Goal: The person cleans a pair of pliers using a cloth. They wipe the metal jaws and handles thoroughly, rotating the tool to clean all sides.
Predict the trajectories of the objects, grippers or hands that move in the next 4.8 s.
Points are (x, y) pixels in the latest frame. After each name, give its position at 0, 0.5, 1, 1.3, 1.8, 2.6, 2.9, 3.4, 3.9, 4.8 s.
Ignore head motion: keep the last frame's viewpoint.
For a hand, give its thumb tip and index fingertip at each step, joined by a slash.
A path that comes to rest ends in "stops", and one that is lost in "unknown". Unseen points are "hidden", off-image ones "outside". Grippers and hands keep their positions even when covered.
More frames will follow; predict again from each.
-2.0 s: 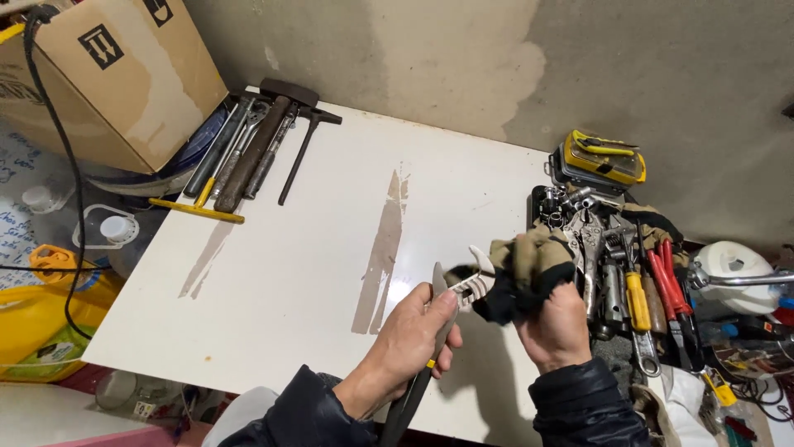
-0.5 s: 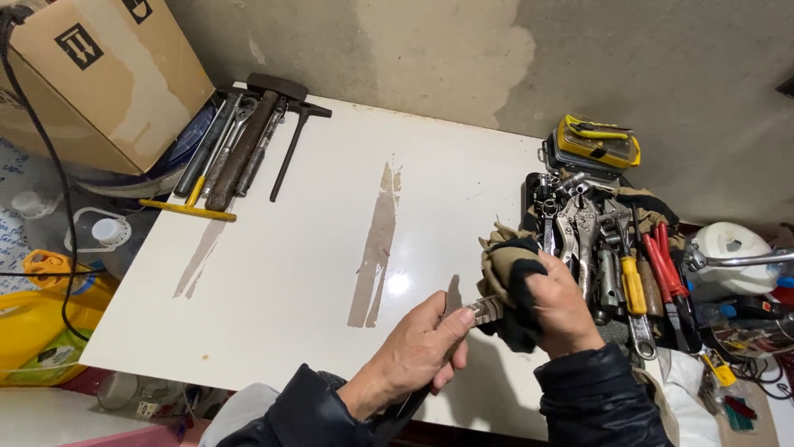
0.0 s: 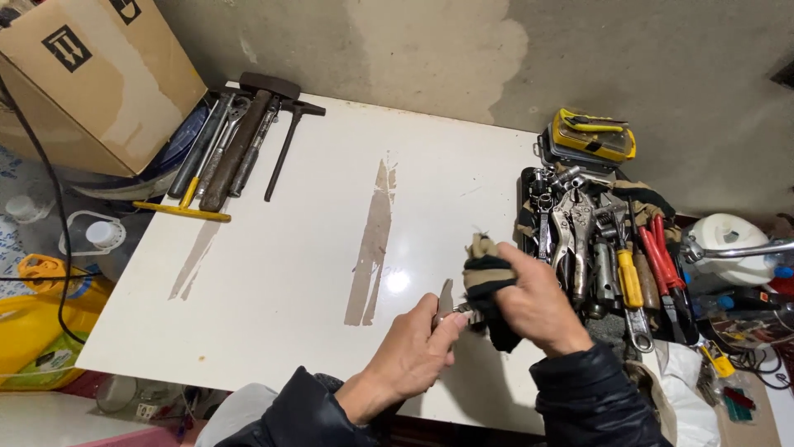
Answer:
groove-joint pliers with black and yellow handles: (437, 345) (438, 346) (437, 335) (434, 333) (438, 341) (438, 341) (445, 345) (437, 340) (433, 341) (425, 326)
tan and black cloth: (490, 288) (485, 288) (514, 276) (504, 279) (518, 285) (521, 289) (519, 293) (514, 290) (500, 286) (489, 298)
left hand: (464, 313)/(445, 333) (465, 316)/(447, 336) (467, 300)/(455, 319) (462, 294)/(462, 311) (465, 302)/(454, 325) (465, 301)/(449, 326) (475, 316)/(465, 336) (462, 299)/(452, 329) (457, 297)/(447, 327) (448, 287)/(436, 314)
right hand: (501, 291)/(477, 268) (498, 294)/(479, 277) (501, 253)/(506, 217) (504, 261)/(501, 220) (510, 267)/(497, 238) (524, 271)/(515, 235) (514, 263)/(497, 244) (514, 295)/(507, 250) (503, 294)/(490, 254) (482, 293)/(485, 264)

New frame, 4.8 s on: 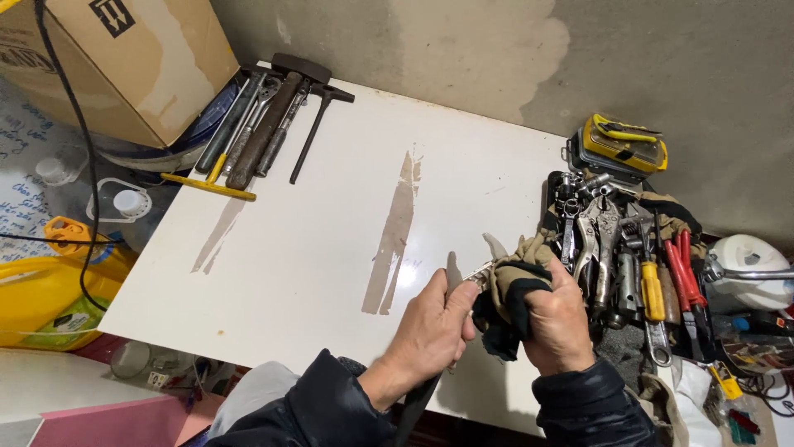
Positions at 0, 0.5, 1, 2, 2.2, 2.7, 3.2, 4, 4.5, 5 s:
groove-joint pliers with black and yellow handles: (448, 318) (450, 319) (451, 320) (458, 321) (460, 322) (453, 309) (467, 320) (458, 306) (439, 290) (434, 303)
tan and black cloth: (512, 296) (514, 298) (511, 298) (517, 287) (526, 285) (543, 285) (514, 298) (468, 336) (522, 282) (498, 299)
left hand: (474, 281)/(459, 307) (477, 285)/(466, 309) (477, 291)/(457, 314) (489, 307)/(469, 312) (492, 314)/(473, 313) (474, 311)/(461, 300) (491, 314)/(484, 345) (475, 296)/(459, 315) (467, 288)/(454, 300) (467, 302)/(440, 308)
right hand: (506, 291)/(510, 262) (510, 295)/(505, 261) (508, 298)/(505, 271) (507, 280)/(521, 258) (523, 274)/(533, 250) (539, 271)/(548, 253) (514, 296)/(501, 260) (484, 348)/(472, 306) (526, 291)/(516, 259) (499, 290)/(484, 277)

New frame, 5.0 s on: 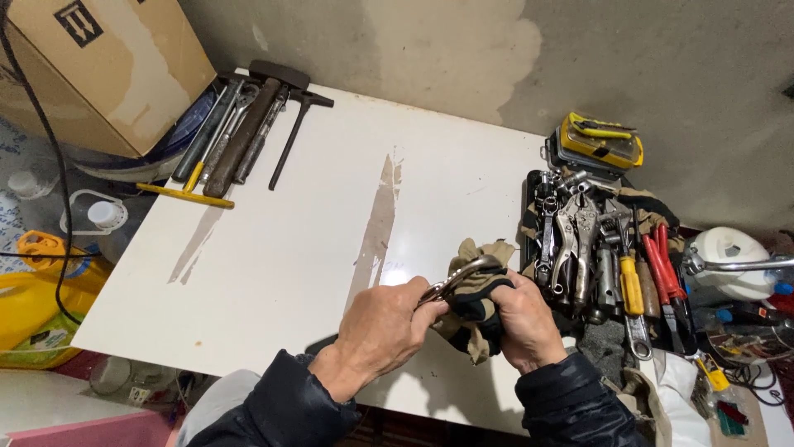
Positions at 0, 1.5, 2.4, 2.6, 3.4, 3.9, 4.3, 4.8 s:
groove-joint pliers with black and yellow handles: (412, 304) (427, 306) (426, 307) (429, 306) (433, 301) (434, 305) stops
tan and black cloth: (476, 298) (457, 262) (439, 282) (454, 258) (463, 255) (460, 258) (491, 267) (502, 268)
left hand: (445, 302)/(418, 309) (445, 310)/(450, 310) (430, 314)/(450, 290) (444, 303)/(452, 276) (435, 312)/(454, 273) (429, 318)/(454, 288) (437, 319)/(458, 281) (447, 311)/(461, 272)
right hand: (477, 289)/(462, 276) (462, 264)/(464, 250) (446, 288)/(444, 261) (461, 265)/(457, 242) (466, 253)/(467, 235) (463, 264)/(464, 229) (497, 235)/(485, 242) (521, 233)/(508, 227)

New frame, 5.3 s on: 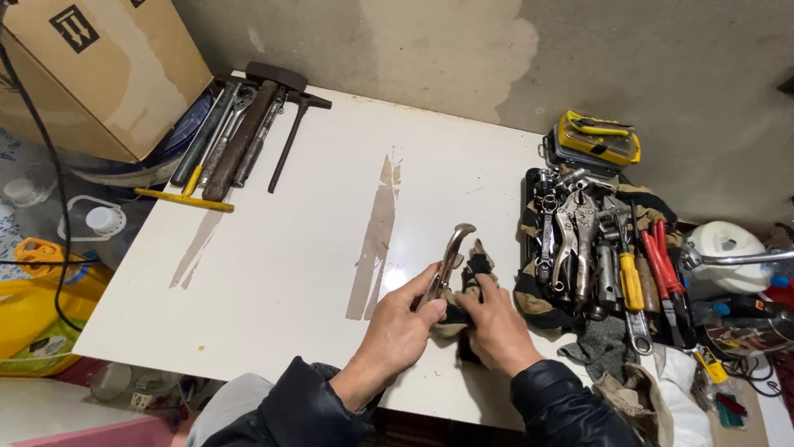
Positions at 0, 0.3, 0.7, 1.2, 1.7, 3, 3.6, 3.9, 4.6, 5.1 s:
groove-joint pliers with black and yellow handles: (431, 296) (430, 298) (433, 306) (427, 300) (422, 291) (417, 296) (422, 302) (430, 298) (431, 268) (446, 269)
tan and black cloth: (471, 298) (504, 278) (487, 257) (468, 294) (481, 293) (435, 299) (442, 289) (452, 273) (454, 313) (505, 293)
left hand: (441, 303)/(445, 261) (443, 303)/(442, 264) (442, 310)/(448, 273) (441, 292)/(438, 268) (425, 276)/(430, 283) (404, 254)/(444, 267) (414, 259)/(449, 263) (427, 261)/(463, 272) (430, 277)/(439, 251) (424, 295)/(437, 294)
right hand: (476, 328)/(457, 292) (499, 265)/(497, 238) (494, 257)/(491, 219) (455, 337)/(448, 303) (474, 292)/(475, 269) (424, 308)/(422, 277) (440, 289)/(437, 280) (448, 268)/(446, 251) (429, 320)/(439, 284) (501, 312)/(495, 268)

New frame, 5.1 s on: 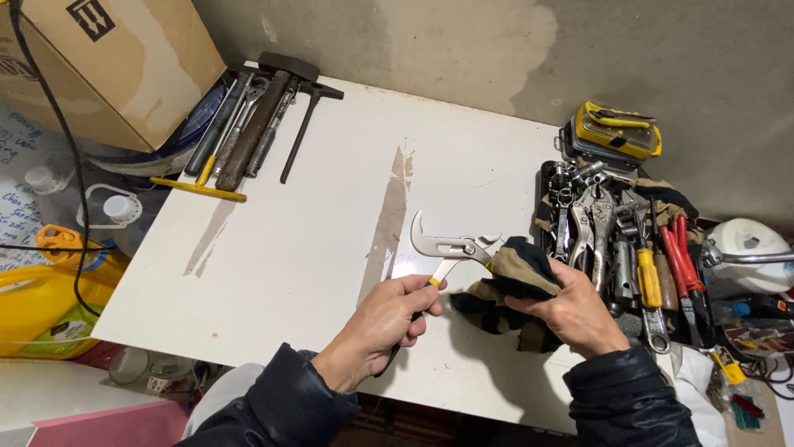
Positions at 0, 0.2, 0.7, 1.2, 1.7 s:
groove-joint pliers with black and yellow handles: (457, 263) (453, 259) (438, 255) (430, 257) (438, 259)
tan and black cloth: (516, 288) (522, 290) (503, 296) (492, 302) (542, 271)
left hand: (434, 289)/(447, 288) (429, 289)/(441, 284) (414, 273)/(424, 273) (411, 279)/(411, 268) (414, 279)/(418, 271)
right hand: (512, 308)/(506, 263) (522, 302)/(513, 257) (493, 300)/(493, 261) (466, 308)/(471, 276) (547, 268)/(546, 237)

